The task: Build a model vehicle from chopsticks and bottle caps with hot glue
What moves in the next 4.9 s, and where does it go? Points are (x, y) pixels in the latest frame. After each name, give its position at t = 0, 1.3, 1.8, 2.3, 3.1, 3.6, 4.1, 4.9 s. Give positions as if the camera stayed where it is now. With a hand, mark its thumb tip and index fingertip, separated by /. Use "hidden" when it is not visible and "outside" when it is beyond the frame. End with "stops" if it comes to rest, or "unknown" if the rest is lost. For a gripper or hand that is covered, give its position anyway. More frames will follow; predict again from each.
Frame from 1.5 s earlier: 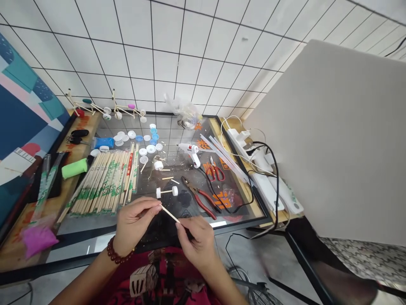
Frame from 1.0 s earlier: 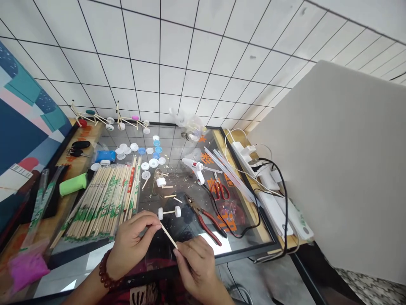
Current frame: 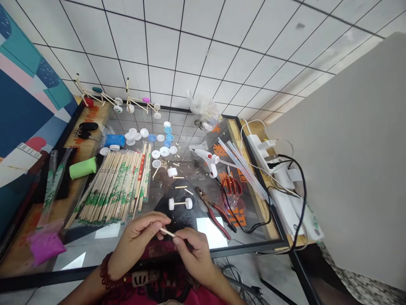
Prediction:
short wooden chopstick piece: (167, 232) (169, 223) (175, 240) (177, 261) (183, 231) (185, 229) (186, 232) (205, 259)
wooden chopstick: hidden (131, 210) (180, 234) (171, 221) (181, 227) (184, 228) (185, 231) (198, 237)
left hand: (160, 221)/(163, 227) (129, 211)/(127, 217) (162, 246)/(162, 257) (164, 235)/(166, 239) (178, 236)/(175, 251) (184, 240)/(181, 247) (186, 244)/(181, 252) (159, 281)/(164, 261)
right hand: (176, 236)/(172, 243) (179, 233)/(177, 237) (183, 241)/(177, 240) (187, 246)/(184, 237) (187, 229)/(188, 226) (191, 224)/(189, 226) (196, 223)/(191, 224) outside

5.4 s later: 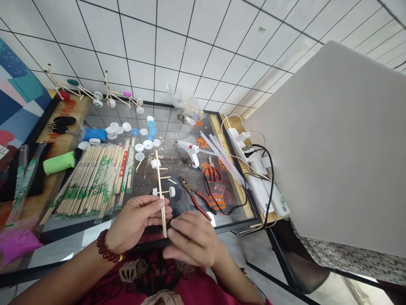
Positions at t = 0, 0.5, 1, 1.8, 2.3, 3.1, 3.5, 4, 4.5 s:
short wooden chopstick piece: (164, 218) (166, 225) (168, 215) (163, 221) (158, 215) (167, 228) (169, 224) (148, 218) (140, 213)
wooden chopstick: (161, 202) (172, 210) (171, 205) (170, 208) (157, 202) (175, 220) (178, 216) (150, 206) (138, 201)
red-handled pliers: (193, 194) (193, 194) (193, 194) (193, 194) (193, 194) (193, 194) (193, 194) (194, 193) (198, 201)
left hand: (168, 203)/(167, 204) (180, 211)/(176, 214) (180, 204)/(177, 211) (176, 214)/(174, 225) (165, 207)/(165, 204) (171, 231)/(172, 246) (174, 228)/(177, 239) (154, 209)/(157, 210) (145, 204)/(145, 204)
right hand: (168, 256)/(163, 241) (173, 205)/(173, 206) (171, 200)/(170, 201) (171, 205)/(169, 207) (155, 240)/(170, 201) (164, 230)/(167, 230) (167, 224)/(171, 227) (193, 214)/(199, 206) (195, 223)/(207, 225)

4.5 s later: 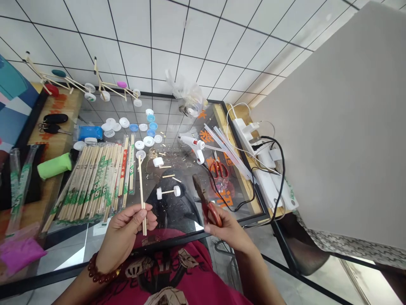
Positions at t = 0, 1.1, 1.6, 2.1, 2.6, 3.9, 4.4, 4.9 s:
short wooden chopstick piece: (145, 219) (163, 236) (161, 230) (169, 217) (164, 209) (156, 205) (145, 208) (153, 214)
wooden chopstick: (142, 206) (173, 224) (171, 215) (175, 210) (170, 204) (158, 206) (146, 209) (155, 216)
red-handled pliers: (206, 202) (190, 232) (188, 225) (187, 223) (181, 216) (190, 204) (203, 189) (200, 190)
left hand: (150, 211)/(149, 208) (184, 227)/(180, 234) (177, 223)/(175, 229) (173, 215)/(168, 230) (169, 208)/(165, 223) (162, 203)/(165, 210) (154, 197)/(160, 196) (165, 204)/(168, 205)
right hand: (204, 226)/(216, 226) (202, 265)/(185, 246) (192, 244)/(190, 217) (188, 239)/(183, 210) (183, 234)/(180, 206) (192, 212)/(191, 207) (203, 200)/(210, 190) (198, 201)/(206, 190)

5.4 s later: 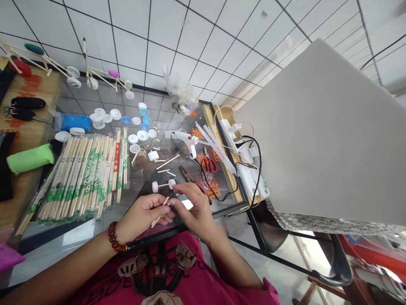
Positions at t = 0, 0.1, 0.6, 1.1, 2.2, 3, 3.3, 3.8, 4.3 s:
short wooden chopstick piece: (160, 212) (160, 213) (151, 197) (155, 201) (158, 203) (164, 218) stops
wooden chopstick: (162, 214) (162, 215) (155, 201) (158, 202) (160, 203) (166, 218) stops
red-handled pliers: (192, 181) (192, 181) (192, 181) (192, 181) (192, 181) (192, 181) (193, 185) (194, 201) (189, 217)
left hand: (176, 206)/(172, 209) (176, 207)/(174, 210) (158, 185)/(158, 186) (165, 193)/(165, 185) (167, 198)/(167, 195) (178, 209)/(177, 216) (178, 208)/(177, 211) (178, 211)/(177, 210) (177, 206)/(178, 216)
right hand: (174, 200)/(173, 191) (171, 197)/(171, 198) (188, 245)/(196, 242) (159, 218)/(157, 215) (161, 220)/(164, 213) (178, 200)/(183, 195) (196, 201)/(199, 202) (201, 233)/(194, 229) (199, 247)/(187, 238)

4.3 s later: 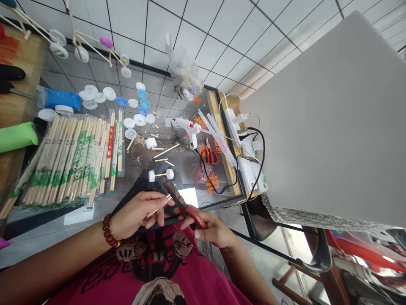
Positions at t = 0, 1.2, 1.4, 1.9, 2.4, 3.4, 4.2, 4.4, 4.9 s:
short wooden chopstick piece: (159, 208) (160, 210) (161, 211) (161, 212) (159, 212) (160, 212) (160, 211) (163, 208) (167, 212)
wooden chopstick: (160, 208) (163, 213) (163, 214) (163, 214) (161, 215) (162, 214) (161, 214) (166, 212) (169, 215)
red-handled pliers: (186, 208) (186, 214) (187, 215) (187, 216) (185, 216) (185, 217) (184, 216) (184, 215) (185, 220)
left hand: (174, 197)/(174, 207) (173, 208)/(174, 212) (174, 211)/(175, 214) (173, 211)/(176, 214) (174, 211)/(174, 215) (173, 212)/(174, 216) (173, 209)/(174, 214) (174, 211)/(173, 217) (176, 215)/(175, 222)
right hand: (194, 239)/(182, 228) (191, 245)/(185, 239) (192, 247)/(187, 242) (189, 246)/(188, 245) (194, 253)/(186, 244) (191, 254)/(187, 247) (186, 246)/(187, 245) (188, 241)/(184, 213) (179, 239)/(181, 233)

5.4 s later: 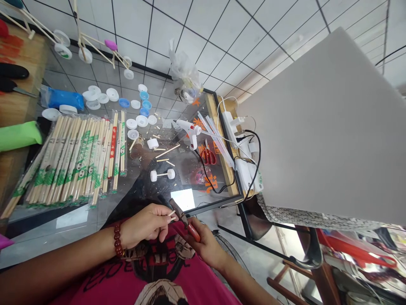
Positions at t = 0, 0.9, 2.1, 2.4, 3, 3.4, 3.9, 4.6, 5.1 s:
short wooden chopstick piece: (170, 215) (161, 206) (162, 209) (163, 205) (161, 206) (162, 205) (163, 205) (163, 203) (165, 198)
wooden chopstick: (172, 219) (163, 209) (164, 211) (164, 208) (163, 207) (164, 206) (165, 206) (164, 204) (167, 199)
red-handled pliers: (187, 222) (186, 175) (192, 190) (192, 190) (192, 190) (192, 190) (192, 190) (192, 190) (190, 182)
left hand: (180, 217)/(177, 224) (174, 200)/(173, 207) (178, 210)/(173, 204) (178, 210)/(174, 200) (177, 206)/(173, 201) (177, 206)/(174, 202) (178, 206)/(174, 206) (176, 201)/(173, 200) (177, 205)/(175, 197)
right hand: (182, 237)/(185, 233) (183, 185)/(194, 176) (176, 203)/(171, 196) (171, 198)/(173, 194) (168, 197)/(171, 193) (168, 198)/(171, 195) (168, 202)/(172, 190) (157, 218)/(181, 178) (184, 196)/(195, 182)

